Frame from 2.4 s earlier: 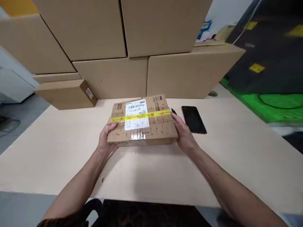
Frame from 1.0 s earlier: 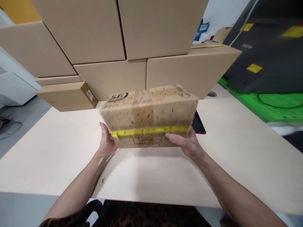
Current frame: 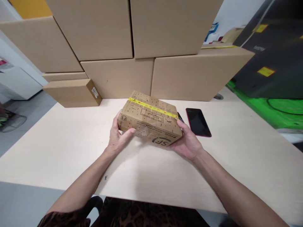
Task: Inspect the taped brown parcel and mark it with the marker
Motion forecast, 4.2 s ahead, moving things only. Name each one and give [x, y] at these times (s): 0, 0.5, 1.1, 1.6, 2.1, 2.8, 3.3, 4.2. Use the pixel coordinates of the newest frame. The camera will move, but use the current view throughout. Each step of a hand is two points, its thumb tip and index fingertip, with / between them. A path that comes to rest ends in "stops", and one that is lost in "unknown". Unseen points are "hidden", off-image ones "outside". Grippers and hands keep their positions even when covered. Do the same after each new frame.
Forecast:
brown parcel with yellow tape: [151, 119] [153, 118] [154, 116] [152, 120] [150, 128] [159, 133] [164, 138] [163, 140]
left hand: [134, 128]/[124, 113] [132, 128]/[125, 121] [126, 126]/[125, 116] [126, 121]/[127, 115] [125, 123]/[132, 116] [121, 139]/[120, 109] [135, 153]/[137, 128] [138, 156]/[139, 128]
right hand: [175, 119]/[164, 119] [177, 119]/[168, 117] [176, 122]/[166, 117] [175, 127]/[169, 112] [176, 137]/[171, 110] [181, 134]/[182, 104] [189, 146]/[189, 126] [188, 148]/[180, 128]

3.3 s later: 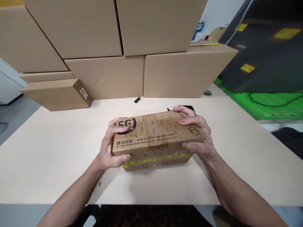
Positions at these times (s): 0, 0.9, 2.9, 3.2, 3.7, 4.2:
brown parcel with yellow tape: [158, 139] [157, 141] [157, 132] [155, 134] [152, 127] [151, 125]
left hand: [129, 157]/[129, 130] [132, 160]/[132, 130] [135, 171]/[116, 117] [129, 141]/[118, 110] [124, 126]/[120, 105] [124, 129]/[125, 111]
right hand: [183, 145]/[182, 125] [182, 147]/[173, 127] [181, 118]/[173, 124] [183, 120]/[171, 117] [169, 155]/[189, 112] [166, 137]/[173, 104]

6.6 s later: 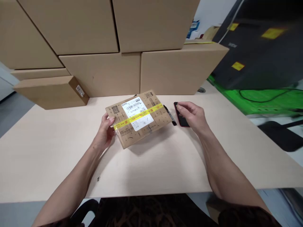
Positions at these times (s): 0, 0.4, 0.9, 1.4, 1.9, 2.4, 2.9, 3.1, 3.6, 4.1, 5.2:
black marker pen: [170, 115] [168, 115] [184, 103] [202, 108] [197, 114] hidden hidden hidden hidden hidden hidden
black smartphone with red case: [182, 116] [182, 116] [182, 116] [182, 116] [182, 116] [182, 116] [181, 111] [183, 113] [183, 113] [187, 110] [173, 117]
left hand: [117, 117]/[115, 112] [116, 116]/[116, 112] [117, 116]/[116, 112] [117, 117]/[116, 113] [118, 118]/[116, 113] [117, 116]/[116, 113] [117, 114]/[120, 113] [117, 112]/[121, 113] [107, 111]/[99, 104] [165, 147]/[159, 122] [167, 136]/[157, 118]
right hand: [175, 106]/[174, 106] [170, 120]/[170, 119] [175, 108]/[179, 102] [203, 100]/[202, 106] [190, 109]/[189, 112] [168, 123]/[159, 119] [174, 114]/[187, 107] [175, 115]/[190, 106] [176, 112]/[183, 109] [179, 108]/[178, 98] [169, 115]/[166, 110]

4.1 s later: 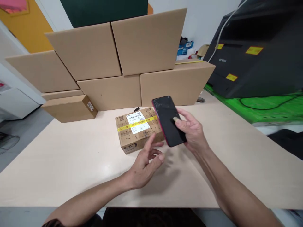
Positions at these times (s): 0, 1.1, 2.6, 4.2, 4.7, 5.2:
black smartphone with red case: [169, 121] [160, 127] [178, 120] [178, 120] [181, 122] [181, 122]
left hand: [163, 156]/[157, 132] [165, 145]/[156, 128] [165, 152]/[159, 133] unknown
right hand: [173, 119]/[173, 110] [165, 125]/[164, 121] [181, 114]/[184, 115] [174, 120]/[177, 117] [165, 123]/[156, 121] [164, 128]/[161, 114]

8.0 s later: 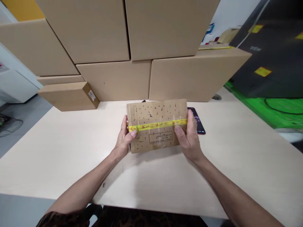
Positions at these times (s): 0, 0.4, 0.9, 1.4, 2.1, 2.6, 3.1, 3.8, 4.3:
brown parcel with yellow tape: [158, 125] [158, 125] [158, 126] [160, 130] [160, 132] [162, 130] [158, 132] [158, 136] [164, 125]
left hand: [133, 129]/[128, 113] [139, 130]/[132, 118] [140, 132]/[131, 118] [147, 139]/[133, 117] [147, 141]/[133, 117] [137, 136]/[135, 118] [133, 133]/[128, 109] [125, 118]/[124, 111] [132, 126]/[123, 108]
right hand: [175, 126]/[185, 108] [150, 161]/[153, 134] [151, 160]/[158, 130] [155, 155]/[161, 125] [175, 130]/[180, 109] [185, 120]/[172, 112] [180, 127]/[169, 115] [175, 129]/[171, 129] [186, 121]/[179, 120]

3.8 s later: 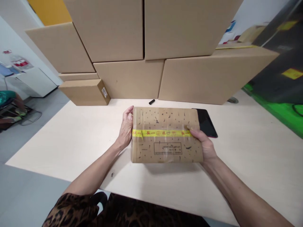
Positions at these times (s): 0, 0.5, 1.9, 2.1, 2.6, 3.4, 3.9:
brown parcel with yellow tape: [166, 135] [172, 125] [176, 131] [176, 127] [175, 129] [179, 122] [168, 130]
left hand: [136, 114]/[134, 108] [143, 121]/[133, 105] [146, 131]/[144, 106] [147, 139]/[143, 103] [148, 147]/[141, 104] [142, 133]/[148, 117] [147, 124]/[147, 114]
right hand: [186, 128]/[181, 128] [197, 122]/[190, 121] [195, 134]/[197, 125] [193, 140]/[194, 120] [220, 118]/[199, 110] [203, 120]/[197, 117] [192, 132]/[197, 110]

